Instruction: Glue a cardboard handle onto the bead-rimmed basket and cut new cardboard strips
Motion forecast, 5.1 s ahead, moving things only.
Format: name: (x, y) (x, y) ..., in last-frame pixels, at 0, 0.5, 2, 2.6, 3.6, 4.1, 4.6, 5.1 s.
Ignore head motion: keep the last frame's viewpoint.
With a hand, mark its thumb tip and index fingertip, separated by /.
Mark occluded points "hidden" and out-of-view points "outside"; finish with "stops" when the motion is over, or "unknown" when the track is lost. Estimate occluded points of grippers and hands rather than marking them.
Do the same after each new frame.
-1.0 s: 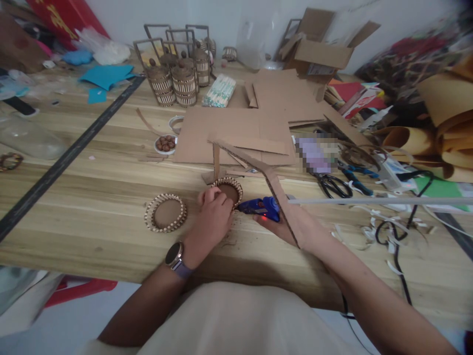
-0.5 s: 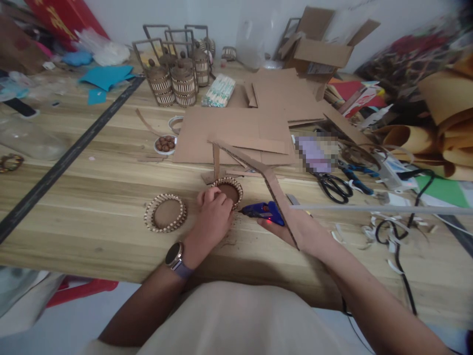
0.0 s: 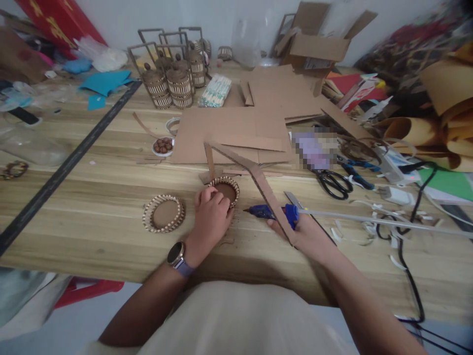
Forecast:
blue hot glue gun: (271, 212) (270, 213) (274, 221) (273, 221) (272, 221) (270, 225) (278, 221) (272, 219)
bent cardboard handle strip: (244, 162) (241, 163) (197, 149) (197, 150) (197, 150) (198, 150) (203, 151) (207, 150)
right hand: (267, 220)/(263, 217) (266, 221)/(260, 213) (262, 226)/(258, 226) (261, 226)/(257, 228) (261, 225)/(256, 226) (260, 227)/(263, 231) (261, 223)/(266, 231) (257, 222)/(260, 225)

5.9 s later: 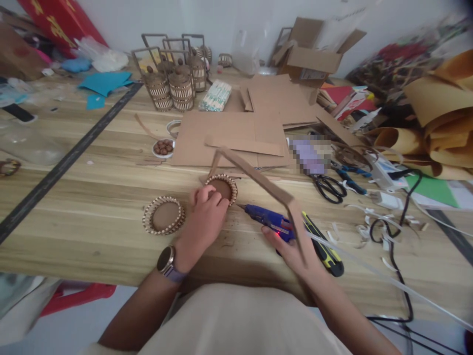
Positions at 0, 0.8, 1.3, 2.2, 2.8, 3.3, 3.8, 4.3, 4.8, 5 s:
blue hot glue gun: (271, 220) (264, 214) (263, 212) (280, 217) (280, 216) (281, 217) (288, 220) (282, 227) stops
bead-rimmed round basket: (222, 190) (225, 196) (226, 195) (229, 198) stops
bent cardboard handle strip: (253, 173) (262, 187) (266, 190) (215, 137) (216, 139) (217, 139) (195, 128) (185, 126) stops
left hand: (224, 206)/(225, 210) (223, 211)/(229, 211) (223, 211)/(229, 210) (232, 215)/(231, 214) stops
right hand: (265, 224)/(265, 222) (258, 222)/(252, 222) (259, 221)/(259, 224) (265, 221)/(259, 218) (265, 221)/(264, 226) (265, 221)/(262, 225) (270, 223)/(270, 220) (269, 231)/(266, 231) (270, 230)/(264, 231) (268, 231)/(271, 235)

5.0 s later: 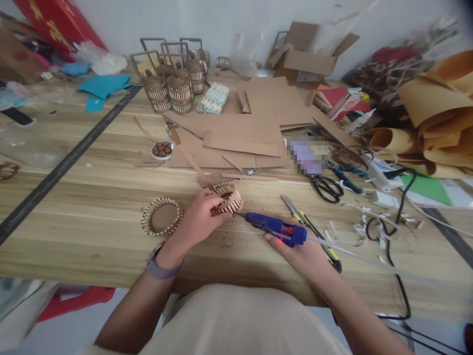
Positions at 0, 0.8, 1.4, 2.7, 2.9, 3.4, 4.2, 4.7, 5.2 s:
blue hot glue gun: (278, 228) (263, 199) stops
bead-rimmed round basket: (228, 199) (222, 196) (212, 200) (226, 204) stops
bent cardboard handle strip: (185, 126) (232, 174) (222, 193) (261, 169) (261, 169) (264, 167) (263, 167) (262, 168) (247, 182)
left hand: (230, 213)/(231, 212) (225, 212)/(226, 215) (216, 215)/(221, 218) (227, 221)/(232, 221) (228, 221)/(232, 222) (229, 221)/(233, 223) (231, 222)/(233, 221) (236, 224)/(231, 223) (233, 223)/(228, 221)
right hand: (266, 231)/(269, 235) (288, 200)/(279, 202) (319, 205)/(297, 201) (241, 224)/(242, 220) (238, 225)/(239, 222) (238, 223)/(239, 222) (239, 219)/(239, 220) (239, 220)/(237, 212) (240, 223)/(237, 213)

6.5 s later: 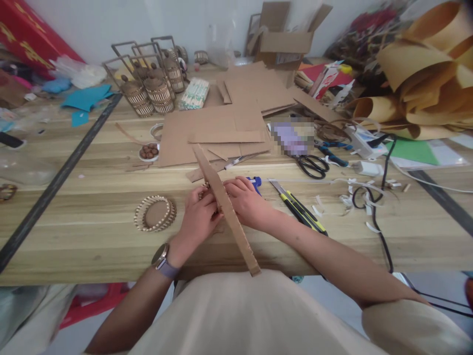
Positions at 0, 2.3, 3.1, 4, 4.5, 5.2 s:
bead-rimmed round basket: (216, 199) (224, 198) hidden (223, 210) stops
bent cardboard handle strip: (220, 195) (250, 166) (231, 178) (212, 183) (219, 181) (217, 183)
left hand: (220, 210)/(221, 209) (221, 217)/(217, 219) (229, 206)/(231, 191) (232, 198)/(241, 195) (196, 199)/(199, 196) (194, 200)/(199, 206)
right hand: (220, 209)/(218, 208) (233, 207)/(230, 206) (329, 167)/(312, 170) (236, 204)/(229, 204) (240, 192)/(238, 196) (239, 196)/(235, 196)

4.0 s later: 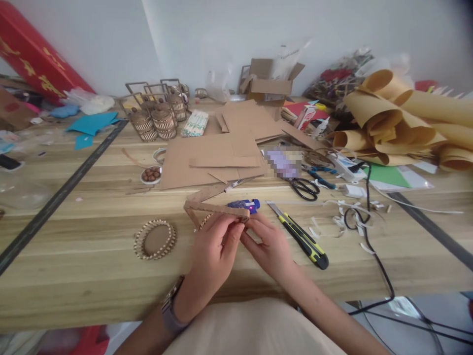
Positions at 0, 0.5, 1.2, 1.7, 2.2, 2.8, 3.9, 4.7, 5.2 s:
left hand: (237, 223)/(245, 220) (203, 224)/(205, 221) (201, 226)/(204, 231) (201, 225)/(205, 227) (197, 225)/(196, 219) (238, 221)/(238, 213) (245, 212)/(247, 210) stops
right hand: (239, 228)/(233, 229) (242, 216)/(240, 219) (242, 220)/(238, 220) (241, 220)/(238, 222) (241, 220)/(241, 225) (243, 221)/(238, 222) (285, 211)/(282, 213) (263, 221)/(261, 218) (259, 233)/(262, 236)

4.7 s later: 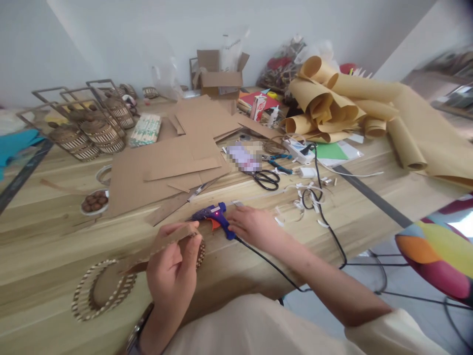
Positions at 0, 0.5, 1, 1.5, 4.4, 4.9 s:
bent cardboard handle strip: (159, 246) (161, 242) (166, 243) (169, 241) (161, 243) hidden
black scissors: (264, 177) (264, 177) (261, 177) (263, 176) (232, 283) (230, 284)
right hand: (229, 225)/(227, 222) (227, 238)/(231, 239) (271, 175)/(268, 171) (268, 180)/(260, 168) (225, 243)/(185, 278) (222, 241)/(192, 287)

